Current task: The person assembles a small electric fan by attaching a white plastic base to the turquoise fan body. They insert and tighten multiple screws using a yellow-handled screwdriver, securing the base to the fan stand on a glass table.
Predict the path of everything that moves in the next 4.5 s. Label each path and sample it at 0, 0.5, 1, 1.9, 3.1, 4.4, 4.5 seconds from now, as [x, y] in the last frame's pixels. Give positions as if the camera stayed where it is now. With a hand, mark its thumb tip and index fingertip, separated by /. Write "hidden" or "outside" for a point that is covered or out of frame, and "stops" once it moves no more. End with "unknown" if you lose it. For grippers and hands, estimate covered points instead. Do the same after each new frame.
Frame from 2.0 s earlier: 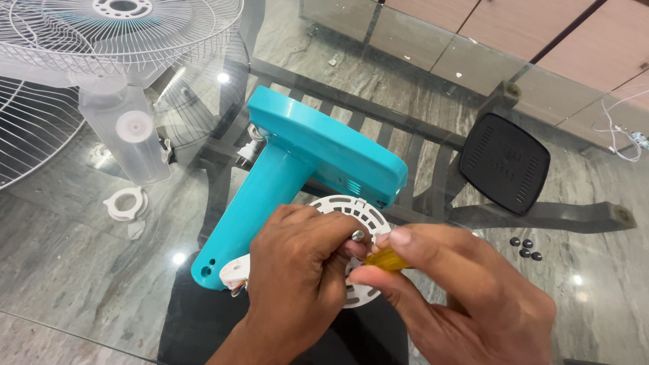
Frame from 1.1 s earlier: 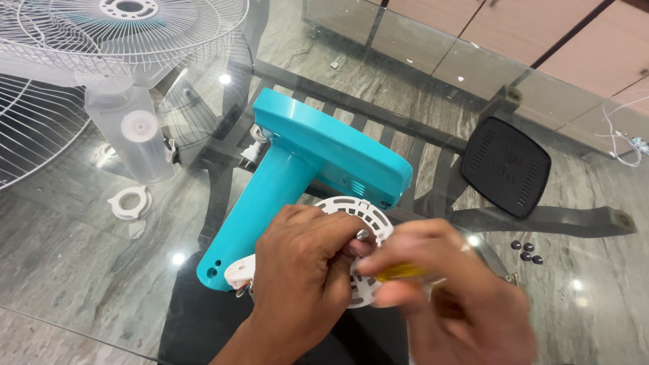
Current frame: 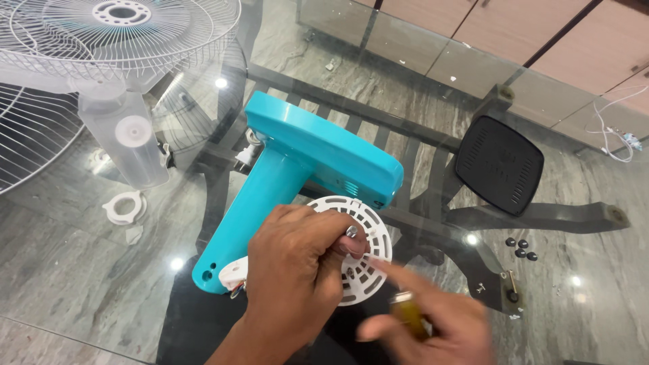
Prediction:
yellow-handled screwdriver: [409, 314] [483, 297] [414, 301] [421, 312] [400, 326] [378, 308] [376, 307]
white round fan motor housing: [344, 249] [344, 252] [347, 256] [351, 270] stops
small metal screw: [350, 272] [350, 272] [353, 278] [356, 295] [359, 300] hidden hidden
left hand: [343, 239]/[354, 242] [343, 242]/[354, 251] [335, 254]/[357, 255] [348, 269]/[364, 268] [352, 270]/[366, 266] [350, 279]/[369, 270] [351, 279]/[367, 269]
right hand: [366, 315]/[381, 267] [483, 301]/[483, 265] [400, 311]/[408, 274] [414, 326]/[423, 270] [377, 335]/[403, 284] [372, 317]/[387, 292] [370, 314]/[386, 285]

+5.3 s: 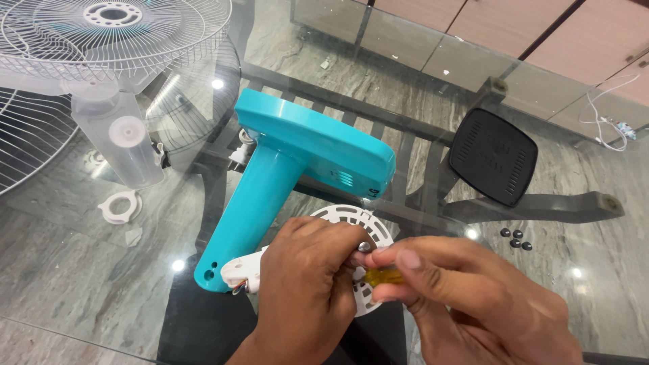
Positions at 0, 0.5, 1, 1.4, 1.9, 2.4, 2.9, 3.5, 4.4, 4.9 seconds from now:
yellow-handled screwdriver: [383, 276] [383, 279] [387, 279] [385, 289] [377, 293] [381, 281] [387, 275] [378, 276] [424, 261] [448, 255]
left hand: [349, 260]/[361, 255] [352, 253]/[361, 250] [344, 261]/[361, 257] [348, 253]/[357, 250] [347, 254]/[357, 252] [344, 257]/[357, 251] [342, 261]/[358, 257] [337, 257]/[354, 259] [361, 256]/[368, 245] [338, 253]/[355, 254]
right hand: [391, 281]/[394, 245] [398, 272]/[399, 254] [373, 299]/[396, 260] [409, 301]/[402, 275] [402, 303]/[389, 282] [363, 295]/[386, 244] [375, 294]/[402, 260] [364, 296]/[396, 266] [427, 250]/[465, 197] [457, 246]/[483, 207]

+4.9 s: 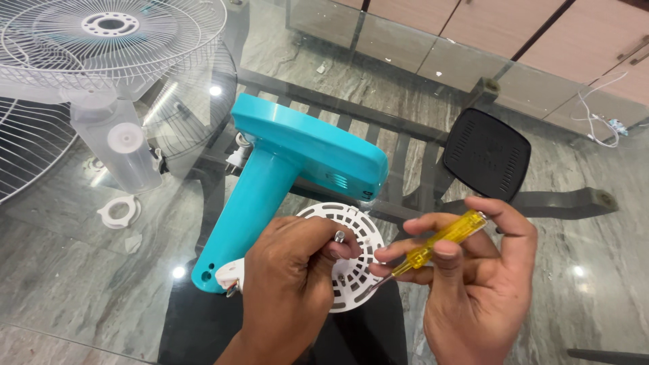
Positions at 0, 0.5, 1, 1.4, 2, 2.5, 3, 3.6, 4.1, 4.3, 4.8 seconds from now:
yellow-handled screwdriver: [434, 246] [415, 258] [403, 266] [393, 269] [368, 289] [378, 286] [390, 280] [404, 273] [399, 284] [396, 277] [388, 276]
left hand: [328, 248]/[344, 249] [333, 244]/[347, 243] [334, 250]/[348, 241] [334, 254]/[348, 247] [343, 267]/[361, 255] [346, 265]/[361, 258] [363, 269]/[364, 259] [340, 257]/[361, 253] [342, 260]/[360, 252] [341, 260]/[360, 254] [338, 260]/[356, 249]
right hand: [442, 237]/[468, 199] [389, 261]/[435, 212] [373, 282]/[421, 224] [369, 289]/[409, 218] [387, 297]/[374, 267] [390, 279]/[386, 253] [386, 318]/[369, 284] [393, 277]/[414, 237] [387, 297]/[403, 252] [381, 285]/[404, 240] [368, 278]/[386, 239]

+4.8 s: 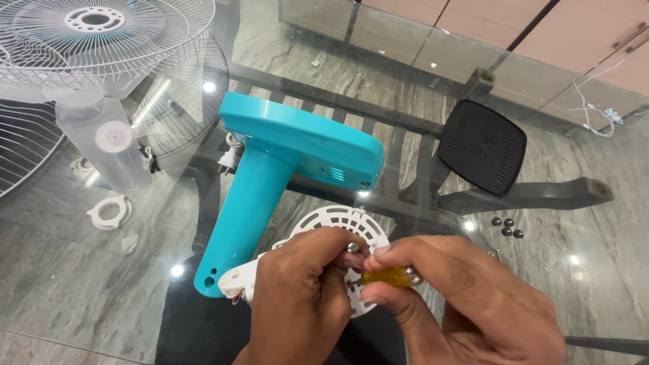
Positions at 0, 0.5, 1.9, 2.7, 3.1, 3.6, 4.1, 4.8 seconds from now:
yellow-handled screwdriver: [387, 277] [369, 277] [536, 329] [528, 310] [518, 298] [493, 276] [489, 263] [432, 236]
white round fan motor housing: [340, 262] [336, 259] [350, 267] [338, 292] [337, 262] [331, 267] [360, 259] [353, 267]
left hand: [336, 261]/[355, 249] [338, 259]/[353, 244] [357, 329]/[308, 225] [323, 321]/[310, 298] [335, 307]/[312, 266] [305, 293]/[305, 264] [353, 313]/[314, 240] [355, 237]/[348, 217]
right hand: [367, 279]/[384, 239] [403, 281]/[379, 259] [556, 295]/[537, 273] [492, 296]/[495, 282] [488, 284]/[496, 269] [469, 263]/[475, 255] [473, 254]/[477, 253] [385, 232]/[383, 219]

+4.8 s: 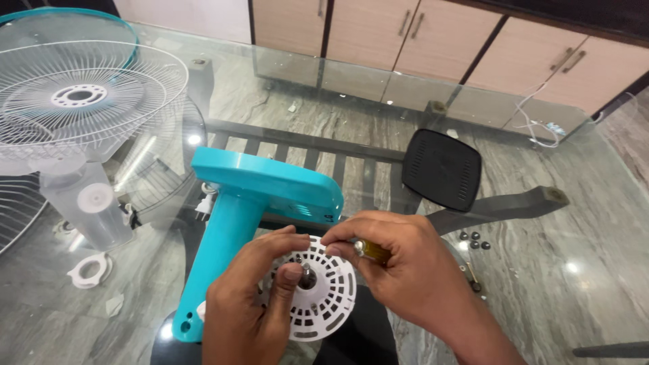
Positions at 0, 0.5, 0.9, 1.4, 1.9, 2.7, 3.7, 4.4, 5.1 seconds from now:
yellow-handled screwdriver: [373, 251] [363, 265] [366, 279] [357, 287] [354, 288] [365, 278] [345, 302] [349, 297] [348, 305]
left hand: [303, 260]/[301, 243] [317, 269]/[310, 259] [323, 291]/[309, 279] [327, 291]/[312, 275] [322, 291]/[311, 279] [323, 286]/[313, 278] [321, 298]/[312, 287] [322, 300]/[312, 287] [323, 295]/[312, 286]
right hand: [333, 253]/[331, 241] [344, 270]/[324, 259] [350, 287]/[325, 278] [353, 289]/[329, 278] [363, 288]/[330, 274] [362, 289]/[333, 265] [348, 295]/[342, 276] [357, 294]/[339, 272] [349, 295]/[337, 268]

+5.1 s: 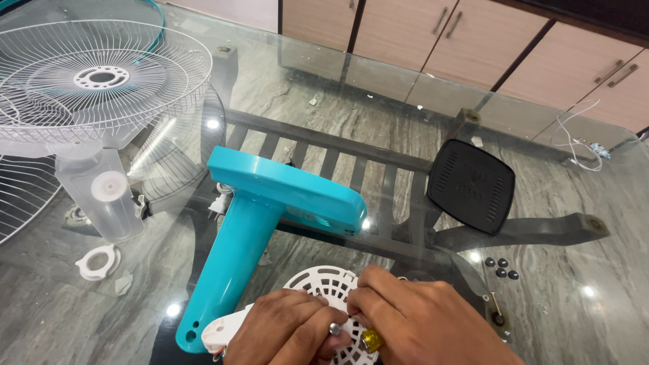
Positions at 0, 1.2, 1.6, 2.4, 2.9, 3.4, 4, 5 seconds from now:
yellow-handled screwdriver: [371, 341] [385, 318] [384, 323] [375, 317] [382, 319] [385, 310] [394, 282] [417, 295]
right hand: [373, 329]/[362, 297] [367, 335]/[361, 298] [369, 332]/[363, 287] [355, 329]/[344, 279] [364, 338]/[353, 281] [357, 322]/[357, 274] [349, 307]/[365, 262] [412, 297]/[405, 255]

